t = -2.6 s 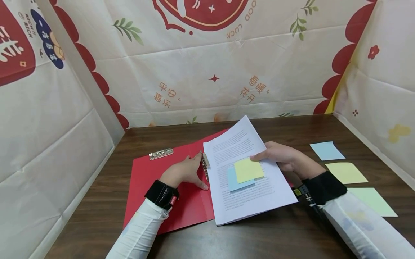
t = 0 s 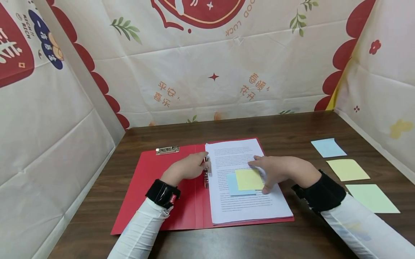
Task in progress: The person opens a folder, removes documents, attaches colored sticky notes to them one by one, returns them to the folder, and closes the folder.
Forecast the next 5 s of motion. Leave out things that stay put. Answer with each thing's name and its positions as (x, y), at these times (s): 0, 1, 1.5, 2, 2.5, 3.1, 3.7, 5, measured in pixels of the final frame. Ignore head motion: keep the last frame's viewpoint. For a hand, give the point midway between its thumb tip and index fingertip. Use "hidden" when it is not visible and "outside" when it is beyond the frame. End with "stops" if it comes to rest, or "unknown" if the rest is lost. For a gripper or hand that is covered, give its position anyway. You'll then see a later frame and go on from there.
red folder: (200, 183) (199, 184) (199, 186) (200, 185) (199, 187) (199, 183) (213, 178) (222, 173)
stack of printed documents with sticky notes: (243, 180) (242, 181) (242, 181) (242, 181) (242, 181) (242, 181) (256, 176) (246, 198)
left hand: (215, 160) (210, 170) (207, 182) (206, 181) (206, 182) (186, 169) (155, 162) (216, 156)

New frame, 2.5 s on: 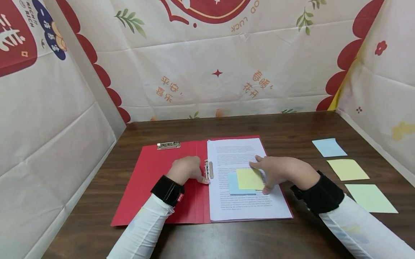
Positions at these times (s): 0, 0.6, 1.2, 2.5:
red folder: (201, 183) (201, 180) (215, 175) (225, 170)
stack of printed documents with sticky notes: (244, 178) (244, 178) (258, 175) (248, 196)
left hand: (208, 179) (189, 165) (157, 158) (219, 154)

